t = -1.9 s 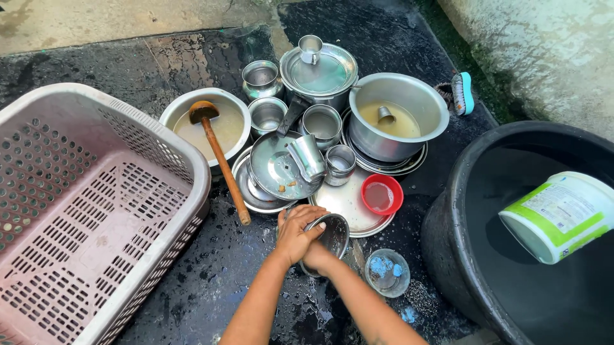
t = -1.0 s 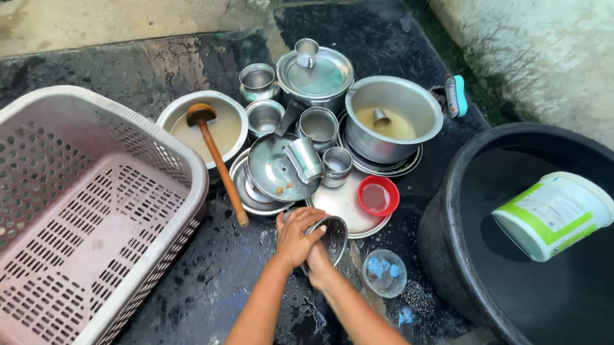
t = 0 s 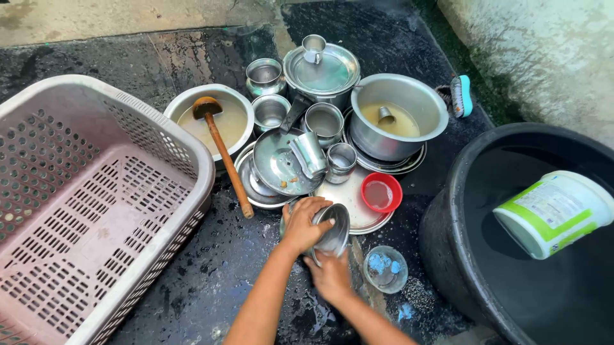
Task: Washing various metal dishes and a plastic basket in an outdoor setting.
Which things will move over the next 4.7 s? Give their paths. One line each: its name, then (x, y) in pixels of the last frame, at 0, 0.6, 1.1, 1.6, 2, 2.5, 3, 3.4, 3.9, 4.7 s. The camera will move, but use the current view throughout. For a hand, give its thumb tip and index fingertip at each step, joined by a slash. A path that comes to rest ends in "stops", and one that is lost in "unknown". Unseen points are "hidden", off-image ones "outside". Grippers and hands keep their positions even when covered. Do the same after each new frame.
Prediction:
steel bowl: (322, 231) (320, 226) (320, 226) (307, 223) (295, 221) (295, 227) stops
small red plastic bowl: (381, 194) (381, 194) (381, 194) (381, 194) (381, 194) (381, 183) (376, 155) (333, 189) (325, 200) (337, 190)
soapy white scrubber: hidden hidden hidden hidden hidden (377, 203) (393, 184) (364, 188) (325, 196) (326, 196)
left hand: (333, 226)/(332, 208) (324, 215)/(328, 201) (327, 217)/(330, 205) (284, 197)/(282, 188) (278, 193)/(263, 178) (298, 194)/(285, 175) (321, 204)/(311, 186) (315, 179)/(317, 167) (309, 183)/(322, 179) (322, 177)/(326, 170)
right hand: (309, 262)/(310, 254) (309, 267)/(315, 238) (316, 271)/(305, 240) (306, 261)/(297, 251) (289, 257)/(284, 243) (373, 206)/(379, 198) (383, 173)/(384, 170) (346, 194)/(347, 181) (322, 243)/(316, 199) (323, 214)/(320, 196)

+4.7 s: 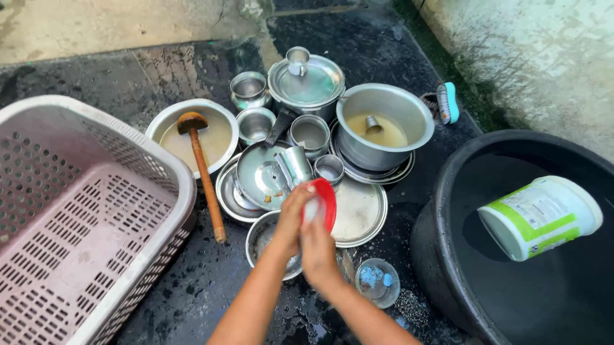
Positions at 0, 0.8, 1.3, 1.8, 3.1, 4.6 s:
small red plastic bowl: (319, 205) (311, 213) (295, 176) (308, 213) (317, 213) (311, 227)
soapy white scrubber: (313, 210) (311, 226) (302, 199) (309, 222) (364, 193) hidden
left hand: (307, 191)/(313, 183) (307, 200)/(309, 193) (304, 159)/(296, 161) (298, 190)/(308, 188) (312, 211)/(316, 207) (304, 261)/(327, 236)
right hand: (309, 228)/(307, 210) (309, 241)/(308, 230) (293, 200)/(295, 185) (305, 257)/(301, 226) (345, 195)/(349, 185) (337, 206)/(320, 205)

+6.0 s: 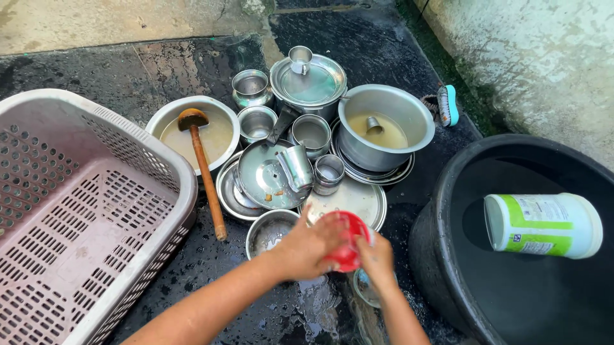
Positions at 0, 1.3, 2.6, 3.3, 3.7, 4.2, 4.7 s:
small red plastic bowl: (343, 241) (329, 258) stops
tall steel tumbler: (296, 168) (303, 184) (300, 223) (311, 227) (308, 220) (305, 212) (285, 259)
soapy white scrubber: hidden (363, 223) (304, 217) (309, 223) (304, 211) (332, 216) (302, 252)
left hand: (325, 255)/(341, 228) (272, 177)/(295, 173) (286, 189)/(305, 201) (302, 198)/(316, 210) (287, 189)/(304, 198) (330, 233)/(310, 235) (320, 215)/(301, 228)
right hand: (355, 234)/(350, 228) (361, 217)/(353, 211) (303, 248)/(301, 207) (300, 246)/(306, 205) (294, 247)/(295, 209) (340, 208)/(335, 223) (304, 254)/(293, 252)

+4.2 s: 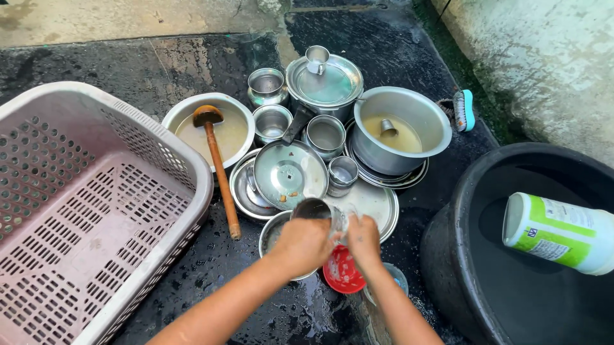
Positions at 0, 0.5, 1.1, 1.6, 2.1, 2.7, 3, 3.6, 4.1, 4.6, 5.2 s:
tall steel tumbler: (317, 216) (297, 263) (310, 226) (316, 202) (317, 193) (319, 201) (318, 208) (321, 208) (312, 209) (312, 235) (288, 248)
round steel lid: (290, 175) (290, 175) (290, 175) (290, 175) (290, 175) (290, 175) (290, 175) (290, 175) (290, 175) (290, 174) (291, 146)
soapy white scrubber: (343, 220) (314, 256) hidden hidden (313, 222) (329, 238) (331, 236) (334, 233) (337, 230) (326, 232) (313, 234)
left hand: (343, 239)/(323, 239) (334, 220)/(314, 232) (313, 199)/(306, 186) (315, 186)/(308, 171) (318, 180)/(300, 162) (320, 186)/(316, 168) (321, 191)/(321, 175) (330, 188)/(324, 175) (316, 187)/(316, 184) (272, 198)/(280, 191) (287, 161)/(286, 155)
right hand: (352, 213)/(346, 228) (316, 258)/(305, 256) (305, 249)/(302, 229) (309, 227)/(307, 211) (313, 221)/(312, 199) (325, 217)/(319, 199) (306, 220)/(300, 206) (302, 222)/(303, 200) (315, 251)/(309, 233) (302, 248)/(307, 239) (303, 236)/(304, 230)

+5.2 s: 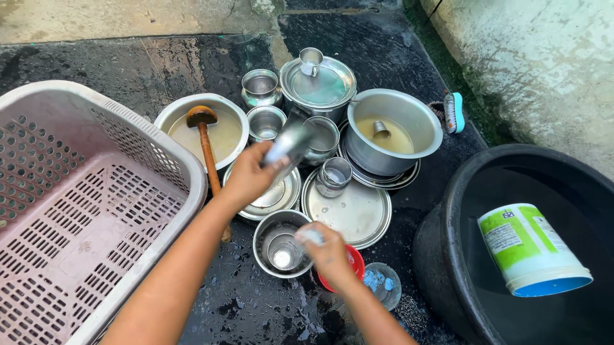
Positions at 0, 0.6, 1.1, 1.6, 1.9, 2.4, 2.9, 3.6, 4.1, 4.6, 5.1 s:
round steel lid: (289, 149) (333, 212) (336, 207) (349, 217) (359, 216) (343, 210) (331, 219) (322, 195) (325, 201) (331, 211) (326, 208)
soapy white scrubber: (309, 237) (319, 186) (326, 204) (358, 184) (380, 188) (348, 178) (326, 193) (326, 210) (322, 228) (373, 198) (348, 244)
left hand: (284, 164)/(282, 159) (303, 182)/(316, 185) (315, 185)/(328, 194) (349, 247)/(347, 247) (357, 253)/(353, 245) (351, 249)/(350, 239) (353, 249)/(352, 234) (326, 195)/(328, 207) (301, 178)/(312, 193) (302, 186)/(303, 207) (294, 190)/(295, 168)
right hand: (299, 239)/(300, 233) (324, 176)/(315, 158) (318, 212)/(332, 178) (344, 180)/(341, 177) (367, 168)/(365, 165) (341, 169)/(341, 162) (322, 186)/(319, 179) (337, 196)/(338, 178) (327, 214)/(340, 190) (371, 172)/(360, 175) (352, 224)/(344, 233)

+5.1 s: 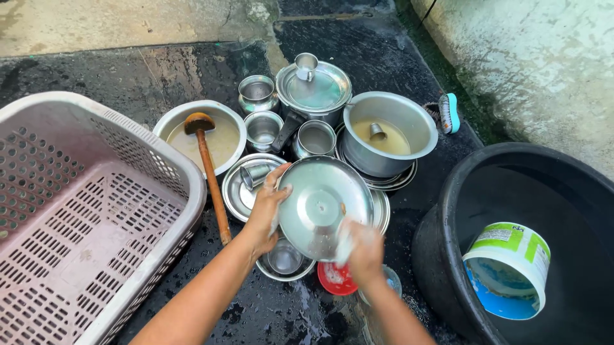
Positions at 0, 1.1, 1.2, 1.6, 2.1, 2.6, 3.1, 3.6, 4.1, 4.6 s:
round steel lid: (322, 208) (309, 208) (321, 217) (305, 205) (311, 217) (306, 210) (312, 219) (304, 193) (318, 212) (311, 214)
soapy white scrubber: (345, 243) (333, 191) (330, 182) (302, 243) (295, 244) (323, 210) (302, 192) (283, 228) (299, 246) (303, 259)
left hand: (290, 190)/(291, 169) (279, 185)/(284, 167) (289, 190)/(294, 174) (274, 183)/(279, 166) (282, 189)/(290, 174) (279, 186)/(285, 169) (280, 190)/(285, 175) (276, 169)/(277, 154) (278, 186)/(263, 174) (279, 193)/(277, 173)
right hand: (349, 223)/(341, 233) (307, 228)/(329, 186) (294, 219)/(320, 176) (293, 293)/(291, 237) (284, 292)/(285, 234) (294, 255)/(316, 207) (275, 227)/(288, 180) (277, 250)/(280, 213) (291, 247)/(288, 231) (297, 265)/(289, 249)

